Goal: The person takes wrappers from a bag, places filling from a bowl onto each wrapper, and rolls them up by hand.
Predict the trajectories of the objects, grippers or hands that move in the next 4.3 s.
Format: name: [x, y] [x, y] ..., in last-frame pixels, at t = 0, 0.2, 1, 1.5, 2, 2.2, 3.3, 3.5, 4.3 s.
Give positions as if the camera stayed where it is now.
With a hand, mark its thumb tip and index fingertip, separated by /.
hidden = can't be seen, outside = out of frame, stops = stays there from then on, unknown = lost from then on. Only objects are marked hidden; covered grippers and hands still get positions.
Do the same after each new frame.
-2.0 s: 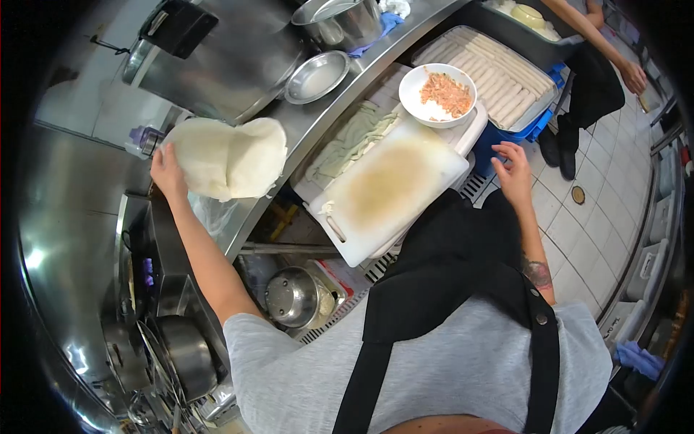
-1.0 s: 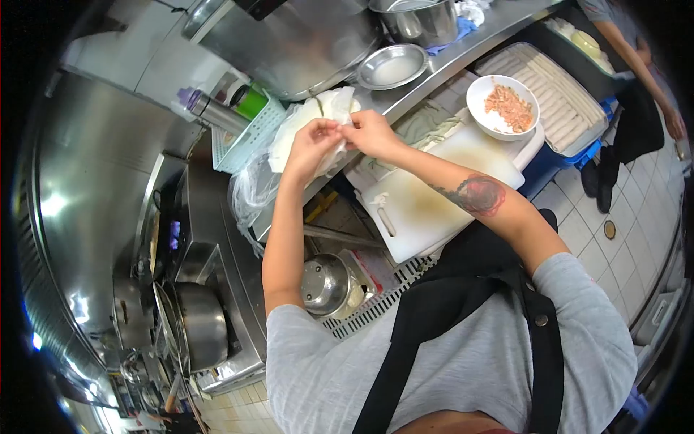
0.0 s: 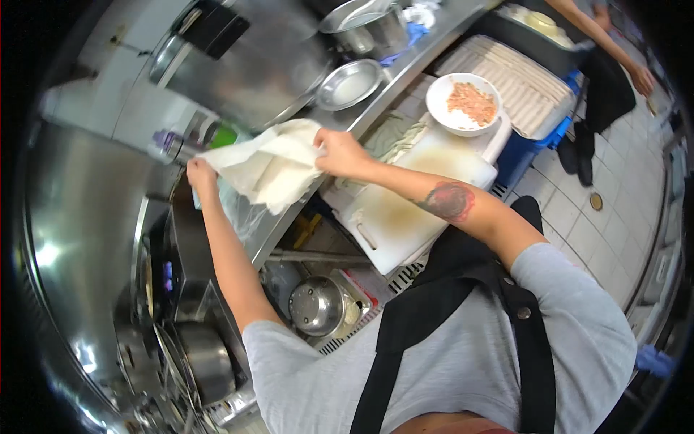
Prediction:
thin round wrapper: [255, 161] [242, 159] [164, 195] [328, 195] [407, 210] [408, 216] [404, 224] [410, 213] [413, 212]
stack of round wrappers: [280, 174] [283, 175] [294, 161] stops
thin green vegetable strip: hidden hidden hidden hidden hidden hidden [459, 176] [479, 172] hidden
left hand: [198, 158]/[201, 160] [198, 155]/[204, 151] [149, 148]/[147, 147] [245, 164]/[254, 165] [365, 233]/[355, 229] [399, 219]/[398, 203] [400, 192]/[402, 189] [426, 180]/[427, 166] [417, 171]/[411, 155]
right hand: [323, 157]/[320, 143] [319, 145]/[305, 131] [283, 165]/[279, 139] [387, 194]/[367, 187] [417, 164]/[418, 163] [431, 180]/[423, 174] [472, 163]/[472, 162] [492, 160]/[493, 158] [514, 176]/[511, 173]

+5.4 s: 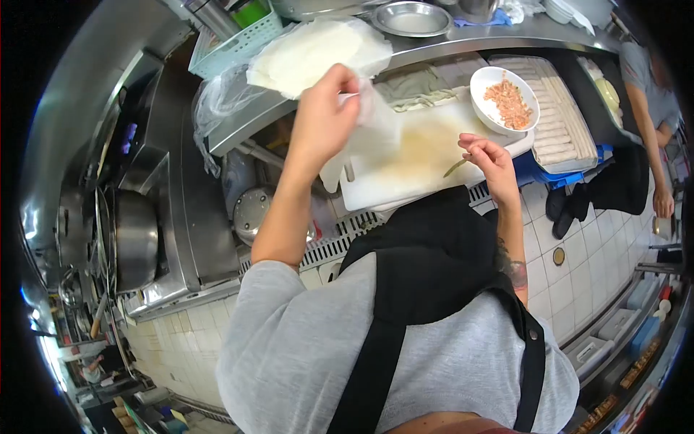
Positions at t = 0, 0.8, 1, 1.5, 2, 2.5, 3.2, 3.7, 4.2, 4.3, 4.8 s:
thin round wrapper: [367, 128] [393, 162] [404, 153] [408, 156] [430, 155] [427, 156] stops
thin green vegetable strip: [454, 167] [344, 145] [338, 138] stops
left hand: [358, 100]/[352, 89] [420, 212]/[432, 182] [419, 201]/[430, 185] [433, 190]/[439, 165] [426, 167]/[417, 142] [393, 170]/[393, 143] [381, 186]/[384, 164] stops
right hand: [472, 148]/[466, 151] [354, 132]/[349, 131] [341, 131]/[340, 124] [456, 144]/[464, 136] [465, 154]/[472, 151] [456, 128]/[461, 113] [410, 39]/[415, 31] [398, 143]/[410, 117] [430, 151]/[450, 122] [437, 142]/[464, 119] [436, 160]/[463, 131]

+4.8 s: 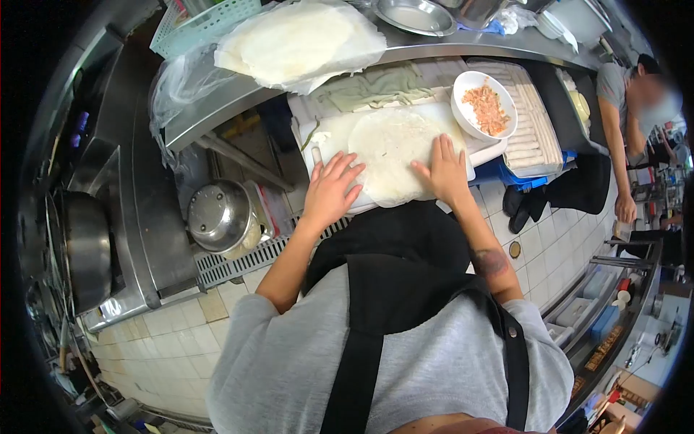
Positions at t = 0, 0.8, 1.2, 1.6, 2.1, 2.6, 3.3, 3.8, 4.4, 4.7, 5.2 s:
left hand: [358, 188]/[362, 166] [355, 188]/[356, 175] [355, 189]/[355, 175] [344, 181]/[342, 160] [337, 180]/[340, 166] [365, 209]/[363, 190] [365, 208]/[363, 191] [366, 206]/[364, 193] [389, 189]/[391, 173] [462, 132]/[468, 112] [454, 116]/[456, 112]
right hand: [413, 162]/[442, 134] [407, 31]/[415, 19] [367, 162]/[355, 137] [363, 192]/[348, 165] [364, 176]/[356, 164] [403, 34]/[408, 25] [365, 168]/[348, 140] [374, 188]/[359, 169] [481, 154]/[489, 130] [464, 129]/[464, 120] [491, 137]/[493, 137]

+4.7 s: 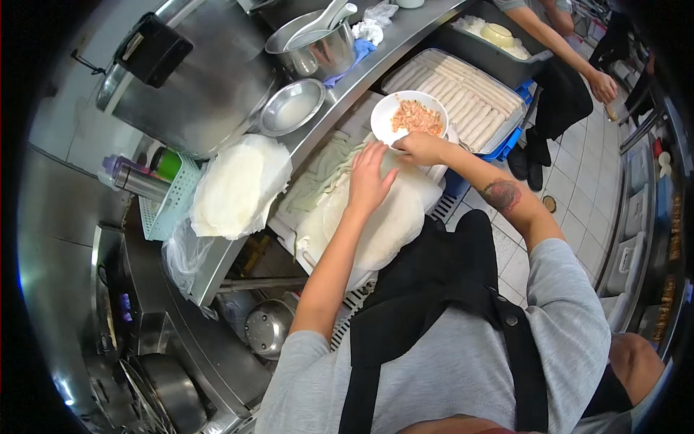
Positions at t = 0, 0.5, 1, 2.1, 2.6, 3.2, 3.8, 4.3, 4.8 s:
left hand: [395, 169]/[387, 149] [389, 154]/[388, 149] [405, 157]/[399, 151] [354, 165]/[357, 152] [363, 237]/[363, 230] [341, 236]/[344, 226] [338, 243]/[340, 235] [370, 245]/[357, 224] [377, 241]/[368, 224]
right hand: [401, 160]/[399, 151] [425, 149]/[431, 146] [419, 142]/[423, 134] [374, 232]/[363, 223] [379, 242]/[371, 233] [413, 132]/[415, 123] [404, 134]/[403, 134] [379, 236]/[374, 227] [389, 235]/[372, 214]

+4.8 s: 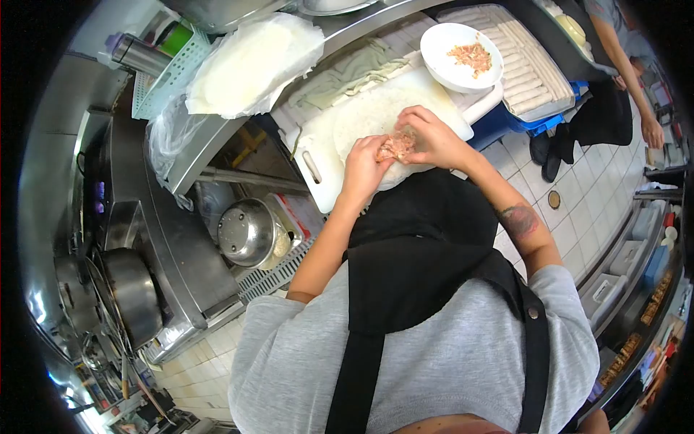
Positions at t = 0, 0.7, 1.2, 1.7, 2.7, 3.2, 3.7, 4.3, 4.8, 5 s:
portion of pink filling: [397, 146] [395, 150] [384, 153] [398, 148] [399, 149] [405, 147] stops
left hand: [391, 160]/[387, 138] [389, 168]/[384, 145] [386, 156]/[384, 145] [391, 158]/[390, 142] [377, 165]/[375, 153] [395, 160]/[385, 142] [423, 145]/[422, 131] [389, 168]/[388, 148] stops
right hand: [408, 157]/[398, 128] [414, 141]/[401, 123] [397, 147]/[391, 137] [404, 152]/[402, 141] [423, 147]/[420, 135] [432, 137]/[432, 132] [431, 147]/[425, 133] [438, 128]/[430, 102] [427, 69]/[430, 67] [425, 64]/[431, 60]

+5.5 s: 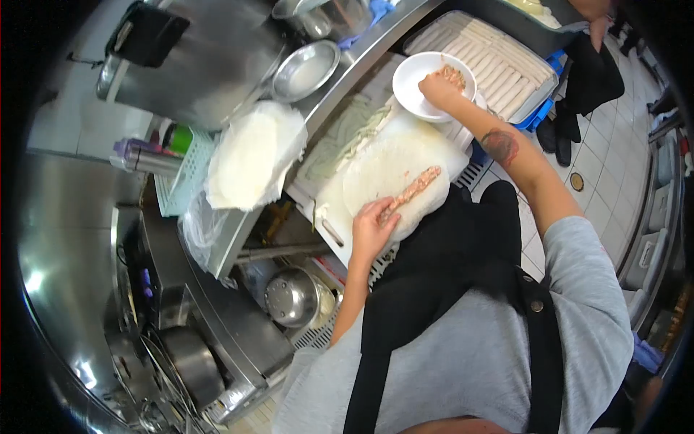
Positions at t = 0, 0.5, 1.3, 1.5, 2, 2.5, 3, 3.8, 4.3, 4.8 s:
portion of pink filling: [412, 190] [406, 195] [397, 202] [404, 200] [403, 198] [403, 198] [397, 202] [401, 198] stops
left hand: [397, 216]/[390, 200] [371, 227]/[362, 209] [375, 220]/[367, 206] [397, 206]/[393, 200] [401, 202]/[396, 192] [400, 209]/[395, 196] [388, 210]/[386, 203] [383, 225]/[382, 210] [402, 215]/[393, 198] [430, 189]/[423, 173]
right hand: [427, 94]/[427, 91] [437, 97]/[434, 94] [409, 185]/[401, 184] [409, 192]/[405, 190] [411, 196]/[406, 186] [418, 201]/[406, 189] [408, 205]/[402, 197] [394, 216]/[395, 205] [428, 196]/[415, 180] [439, 181]/[427, 171]

